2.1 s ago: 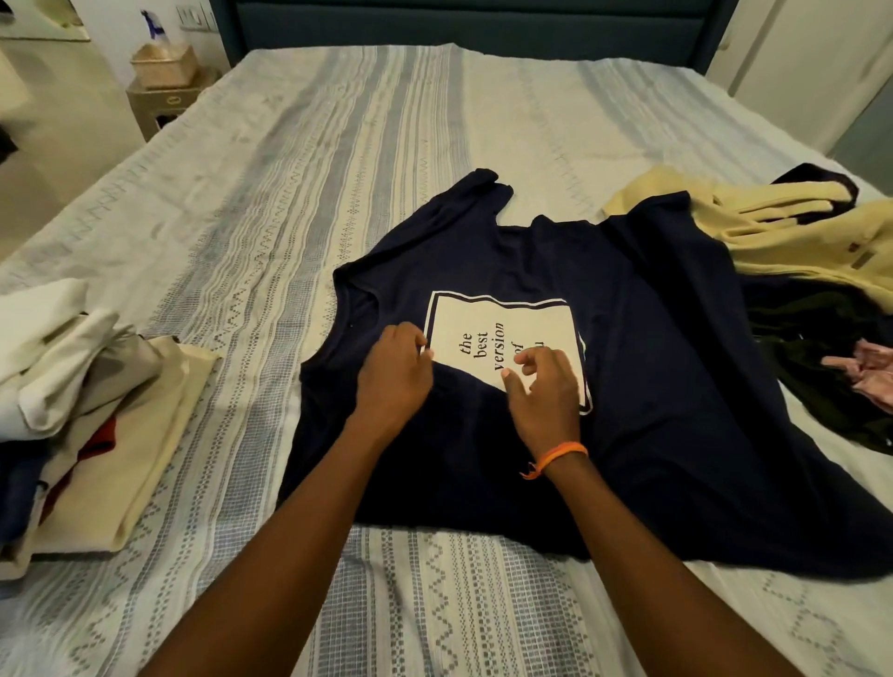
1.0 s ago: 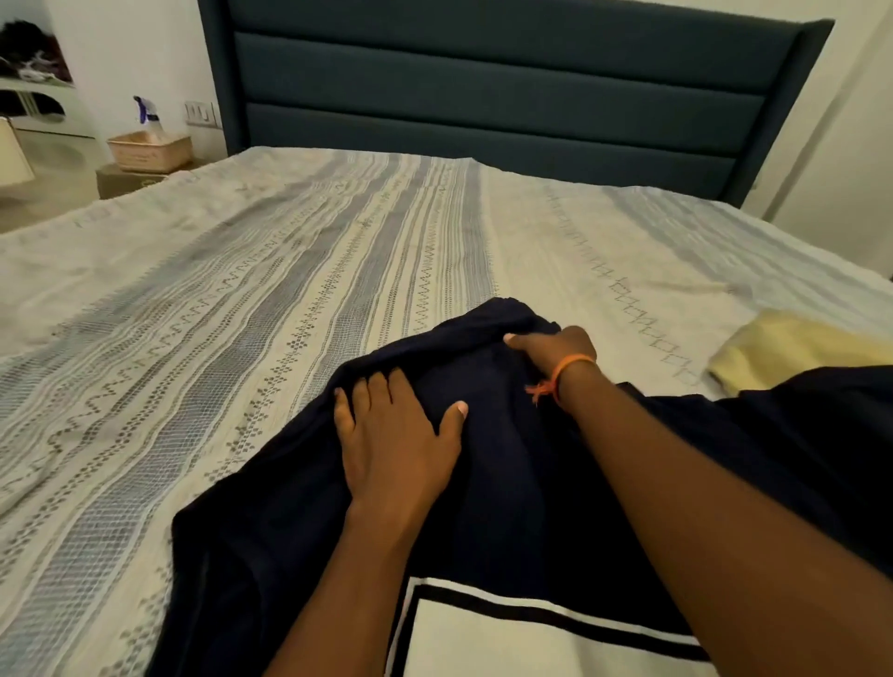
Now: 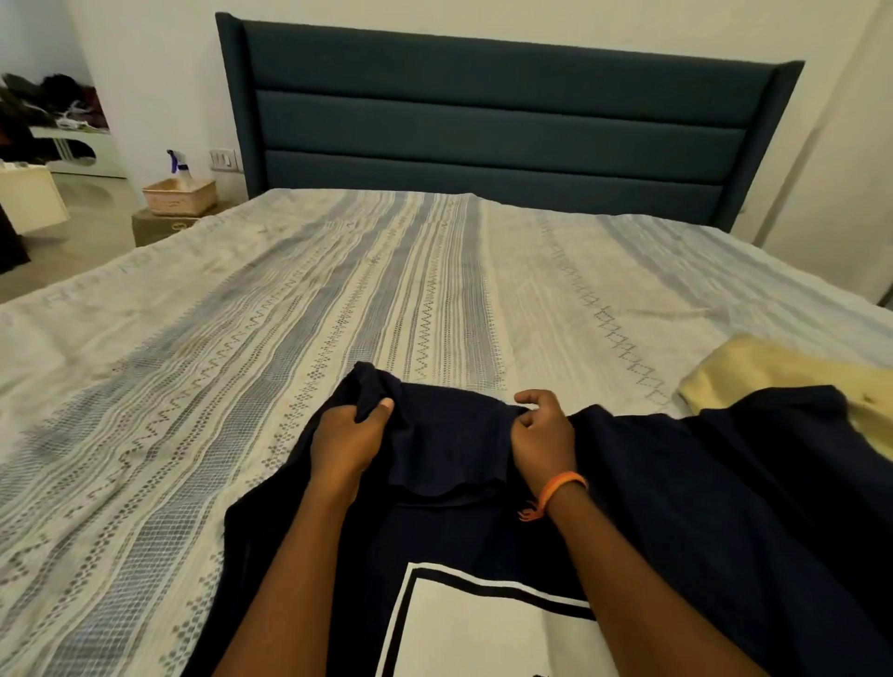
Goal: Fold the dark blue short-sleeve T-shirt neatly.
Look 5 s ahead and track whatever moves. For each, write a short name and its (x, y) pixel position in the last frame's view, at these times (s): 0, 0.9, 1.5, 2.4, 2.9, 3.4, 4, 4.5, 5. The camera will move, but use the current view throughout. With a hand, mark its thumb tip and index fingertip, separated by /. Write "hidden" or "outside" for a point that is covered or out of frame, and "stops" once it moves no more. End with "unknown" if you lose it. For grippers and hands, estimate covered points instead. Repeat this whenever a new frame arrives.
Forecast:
dark blue printed T-shirt: (530, 551) (576, 606) (613, 646) outside outside outside outside outside outside
left hand: (390, 401)/(390, 430) (469, 459)/(431, 402) (422, 427)/(419, 416) outside (445, 660)/(442, 593) outside/(439, 574) outside outside outside
right hand: (518, 424)/(518, 405) (546, 482)/(563, 476) (829, 412)/(815, 405) outside outside outside outside unknown

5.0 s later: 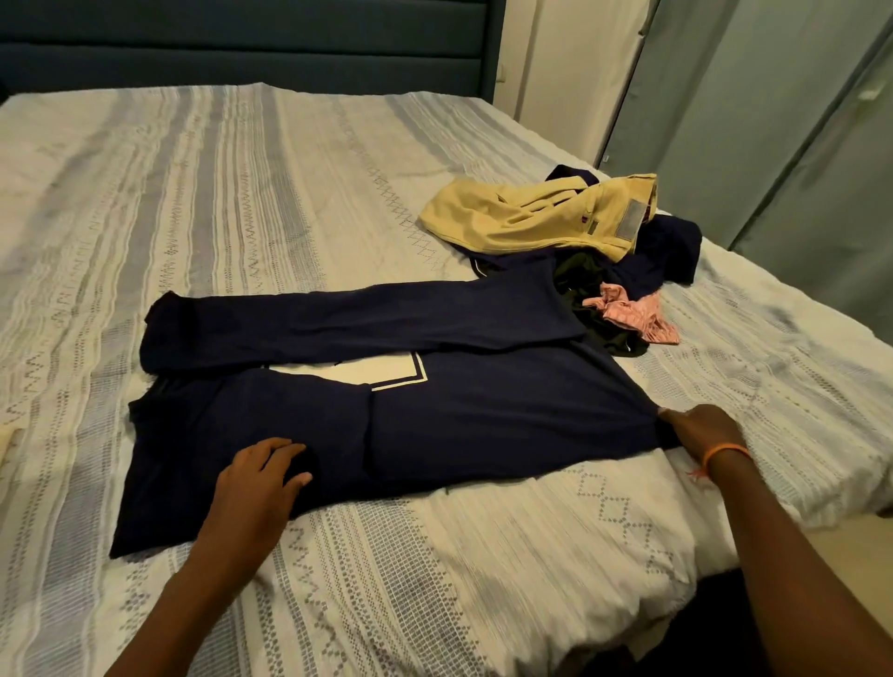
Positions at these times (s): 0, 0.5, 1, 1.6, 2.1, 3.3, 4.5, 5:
dark blue printed T-shirt: (384, 398) (380, 386) (393, 350) (381, 349) (385, 356) (321, 352) (320, 359) (373, 382)
left hand: (301, 487)/(293, 455) (244, 496)/(260, 470) (229, 374)/(229, 371) (347, 397)/(324, 371) (487, 371)/(455, 333) (395, 337)/(374, 348) (407, 375)/(385, 337) (458, 385)/(442, 384)
right hand: (666, 414)/(680, 440) (661, 395)/(650, 388) (599, 314)/(597, 318) (606, 360)/(630, 371) (581, 337)/(589, 341) (392, 380)/(382, 351) (463, 350)/(489, 349) (529, 416)/(526, 410)

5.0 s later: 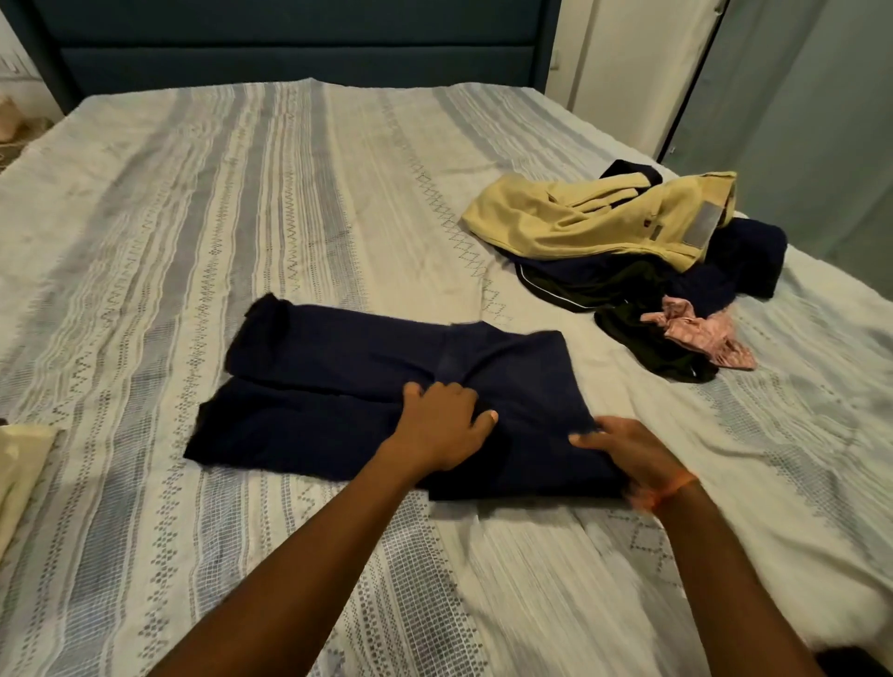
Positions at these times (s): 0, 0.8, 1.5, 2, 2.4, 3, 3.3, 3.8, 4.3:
dark blue printed T-shirt: (405, 402) (460, 438) (435, 431) (351, 421) (339, 416) (341, 395) (298, 305) (399, 453) (405, 454)
left hand: (497, 412)/(478, 407) (507, 332)/(492, 348) (539, 433)/(506, 402) (310, 314)/(343, 366) (231, 459)/(233, 457) (360, 331)/(347, 374) (222, 291)/(337, 327) (322, 454)/(296, 454) (330, 422)/(322, 439)
right hand: (576, 451)/(572, 442) (598, 426)/(618, 459) (593, 417)/(574, 419) (315, 321)/(320, 336) (340, 389)/(359, 373) (376, 339)/(377, 327) (346, 333)/(301, 317) (444, 460)/(461, 442) (493, 413)/(505, 427)

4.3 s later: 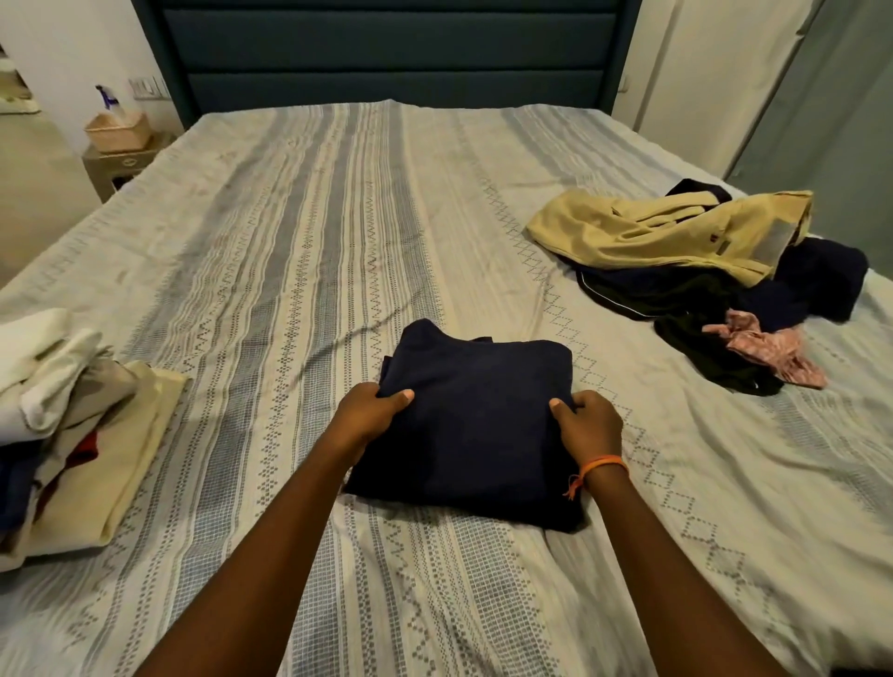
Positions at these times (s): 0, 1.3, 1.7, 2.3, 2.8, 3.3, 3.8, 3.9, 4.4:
dark blue printed T-shirt: (472, 426) (468, 434) (467, 437) (509, 436) (743, 214) (197, 109) (185, 353) (213, 361) (268, 383)
left hand: (410, 389)/(401, 404) (403, 374)/(392, 380) (393, 383)/(371, 392) (411, 385)/(398, 396) (443, 209)/(414, 239) outside (114, 351)/(135, 337) (146, 353)/(159, 338) (184, 380)/(158, 388)
right hand: (554, 398)/(564, 412) (548, 377)/(550, 388) (554, 384)/(567, 391) (551, 394)/(549, 401) (720, 260)/(662, 278) (461, 221)/(426, 243) (377, 340)/(371, 352) (375, 349)/(370, 358) (370, 398)/(378, 410)

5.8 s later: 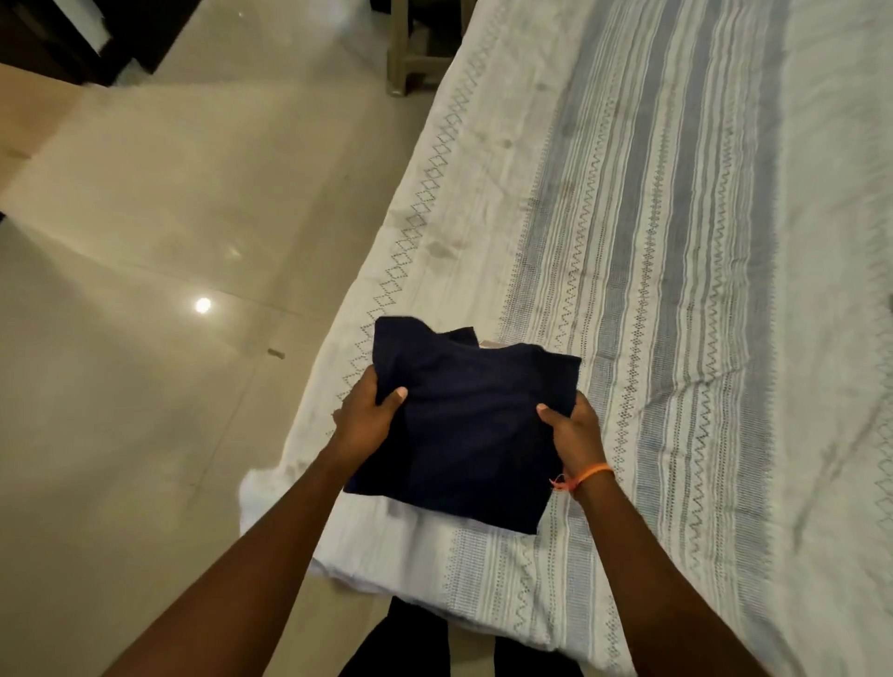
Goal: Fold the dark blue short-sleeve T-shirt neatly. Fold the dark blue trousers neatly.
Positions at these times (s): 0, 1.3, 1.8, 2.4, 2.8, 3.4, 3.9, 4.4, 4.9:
dark blue printed T-shirt: (467, 426) (467, 403) (499, 440) (686, 569) hidden hidden hidden hidden hidden
left hand: (406, 386)/(391, 359) (466, 394)/(453, 355) (582, 418)/(543, 371) outside outside outside outside outside outside
right hand: (537, 409)/(544, 391) (475, 401)/(502, 367) (628, 438)/(647, 419) outside outside outside outside outside outside

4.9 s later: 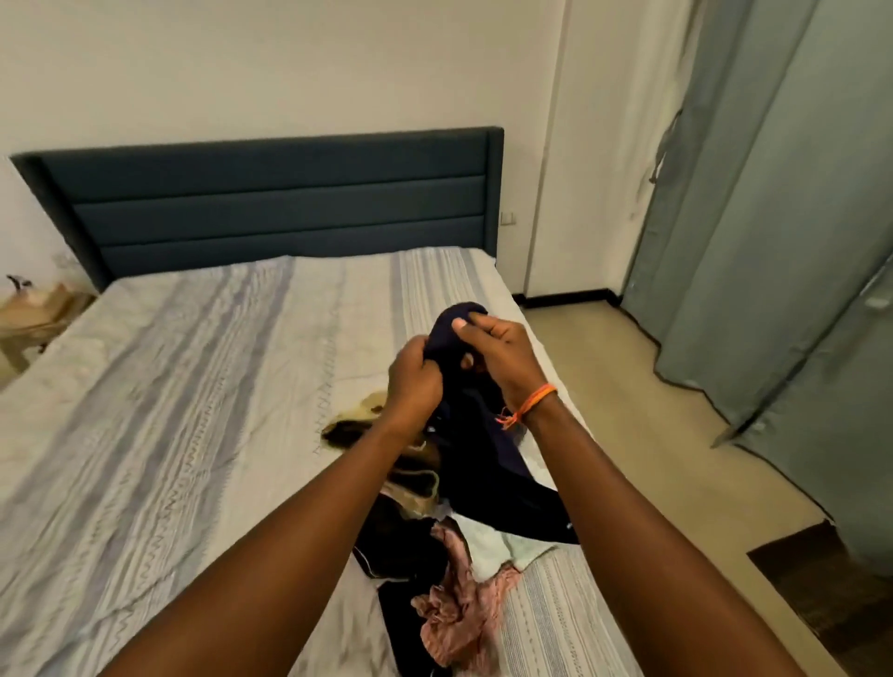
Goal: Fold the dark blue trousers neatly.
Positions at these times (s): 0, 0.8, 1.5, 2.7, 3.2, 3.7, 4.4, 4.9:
dark blue trousers: (481, 440) (340, 538) (467, 534) (445, 567) (463, 341) (440, 412) (212, 588) (8, 670)
left hand: (429, 357)/(446, 345) (302, 378)/(327, 361) (389, 416)/(385, 299) (224, 174)/(223, 193) outside outside unknown
right hand: (458, 329)/(452, 335) (446, 528)/(427, 453) (745, 127)/(665, 110) outside outside unknown

